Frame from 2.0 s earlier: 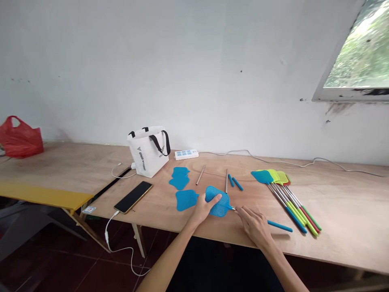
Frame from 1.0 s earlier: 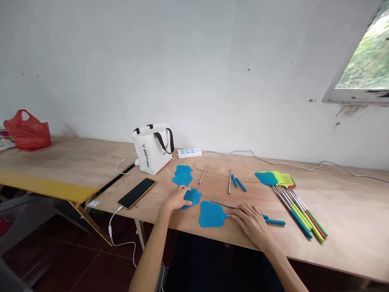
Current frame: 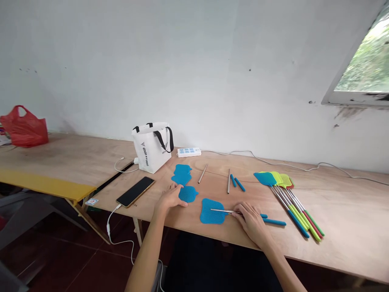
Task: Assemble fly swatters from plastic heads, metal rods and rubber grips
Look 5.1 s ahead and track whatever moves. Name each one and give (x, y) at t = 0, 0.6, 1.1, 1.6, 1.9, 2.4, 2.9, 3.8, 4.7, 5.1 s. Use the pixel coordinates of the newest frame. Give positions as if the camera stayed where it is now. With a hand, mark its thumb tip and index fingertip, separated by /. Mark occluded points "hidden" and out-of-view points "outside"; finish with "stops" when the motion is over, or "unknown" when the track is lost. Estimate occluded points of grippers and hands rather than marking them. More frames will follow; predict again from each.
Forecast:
blue plastic swatter head: (188, 194) (190, 195) (190, 195) (191, 198) (190, 200) (185, 199) (182, 195) (213, 191) (222, 198) (223, 198)
metal rod with blue rubber grip: (239, 213) (245, 212) (248, 216) (248, 217) (249, 217) (247, 217) (249, 217) (254, 212) (262, 215) (263, 214)
left hand: (187, 205)/(184, 189) (189, 205)/(186, 186) (190, 206)/(190, 186) (189, 212)/(187, 189) (190, 210)/(188, 190) (187, 208)/(181, 190) (182, 195)/(177, 183) (212, 183)/(209, 190) (220, 188)/(214, 198) (220, 188)/(214, 199)
right hand: (235, 212)/(236, 215) (242, 216)/(227, 207) (234, 215)/(229, 211) (235, 214)/(230, 212) (235, 215)/(229, 212) (235, 215)/(229, 213) (236, 214)/(231, 214) (248, 215)/(233, 200) (247, 213)/(235, 200) (251, 213)/(238, 198)

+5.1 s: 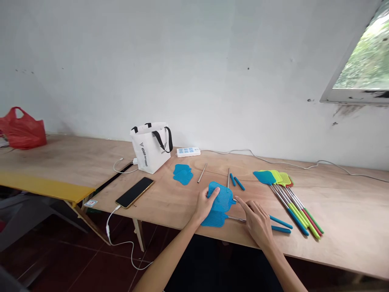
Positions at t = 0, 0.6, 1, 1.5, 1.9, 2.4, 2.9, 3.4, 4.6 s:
blue fly swatter with telescopic handle: (236, 219) (236, 219) (236, 219) (236, 219) (236, 219) (236, 219) (236, 219) (234, 225) (221, 209)
blue plastic swatter head: (221, 197) (220, 196) (218, 195) (218, 196) (219, 197) (222, 198) (222, 198) (206, 194) (196, 191)
metal rod with blue rubber grip: (261, 213) (261, 212) (261, 211) (264, 213) (262, 214) (265, 218) (266, 220) (246, 208) (232, 203)
left hand: (219, 187)/(212, 198) (218, 187)/(213, 197) (216, 185)/(211, 195) (217, 188)/(211, 198) (221, 193)/(213, 201) (224, 193)/(217, 201) (224, 193)/(219, 200) (204, 185)/(200, 181) (209, 206)/(217, 200)
right hand: (250, 212)/(236, 196) (249, 211)/(236, 197) (249, 211)/(236, 197) (247, 210)/(236, 199) (243, 210)/(234, 204) (243, 211)/(236, 207) (241, 211)/(235, 207) (244, 208)/(237, 204) (238, 214)/(233, 206)

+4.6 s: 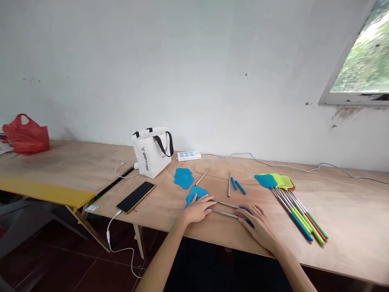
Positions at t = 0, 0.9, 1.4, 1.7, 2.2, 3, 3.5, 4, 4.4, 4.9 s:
left hand: (211, 210)/(219, 204) (220, 207)/(222, 202) (202, 194)/(204, 190) (203, 195)/(202, 188) (203, 195)/(201, 188) (207, 198)/(205, 188) stops
right hand: (240, 218)/(235, 210) (248, 213)/(247, 210) (253, 214)/(252, 202) (253, 215)/(254, 202) (253, 215)/(252, 199) (245, 218)/(244, 201) (247, 213)/(246, 211) (250, 212)/(251, 213) (253, 214)/(254, 215) (253, 214)/(253, 215)

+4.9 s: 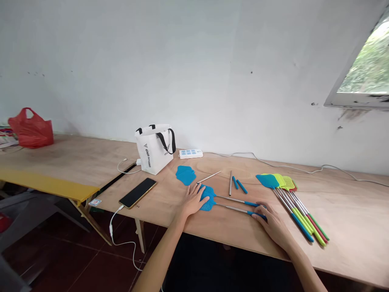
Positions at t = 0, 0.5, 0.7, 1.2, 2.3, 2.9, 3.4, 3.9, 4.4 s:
blue fly swatter with telescopic handle: (227, 207) (226, 206) (226, 206) (228, 212) (220, 194) (207, 190) (224, 197) (223, 198) (224, 200)
right hand: (254, 214)/(254, 215) (252, 213)/(252, 202) (252, 213)/(250, 201) (249, 213)/(245, 212) (241, 212)/(235, 210) (250, 212)/(246, 214) (237, 211)/(231, 205) unknown

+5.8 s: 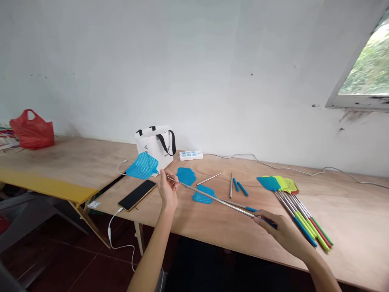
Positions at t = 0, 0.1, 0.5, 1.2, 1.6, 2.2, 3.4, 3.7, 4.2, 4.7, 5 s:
blue fly swatter with telescopic handle: (204, 194) (205, 194) (208, 196) (222, 204) (225, 208) (224, 207) (231, 200) (228, 201) (228, 208) (225, 211) (219, 219)
left hand: (164, 167)/(172, 176) (165, 168)/(177, 175) (187, 173)/(199, 178) (223, 192)/(234, 204) (223, 190)/(237, 205) (217, 187)/(222, 203) (207, 181)/(217, 189) (218, 189)/(231, 198) (233, 201)/(243, 212) (240, 210)/(243, 236) (243, 212)/(245, 233)
right hand: (254, 219)/(252, 223) (255, 220)/(254, 225) (248, 219)/(248, 228) (228, 216)/(227, 226) (226, 216)/(232, 234) (228, 218)/(238, 237) (270, 218)/(273, 227) (256, 215)/(257, 224) (243, 211)/(242, 217) (239, 215)/(240, 223) (241, 218)/(236, 217)

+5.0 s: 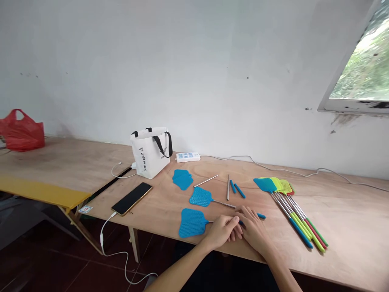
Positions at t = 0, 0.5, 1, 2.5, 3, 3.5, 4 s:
blue fly swatter with telescopic handle: (216, 222) (218, 220) (223, 215) (228, 219) (227, 221) stops
blue plastic swatter head: (201, 197) (201, 197) (202, 205) (219, 181) (207, 189) (180, 176) (158, 168)
metal rod with blue rubber grip: (238, 208) (238, 212) (241, 218) (249, 210) (246, 217) (244, 206) (234, 200)
left hand: (239, 215)/(242, 236) (242, 220)/(244, 240) (242, 222)/(244, 241) (238, 216)/(239, 226) (226, 202)/(233, 208) (199, 181)/(204, 188) (177, 172)/(182, 178)
right hand: (238, 220)/(233, 219) (237, 215)/(235, 213) (240, 213)/(242, 218) (244, 209)/(245, 215) (236, 215)/(231, 216) (247, 211)/(246, 214) (255, 211)/(253, 213)

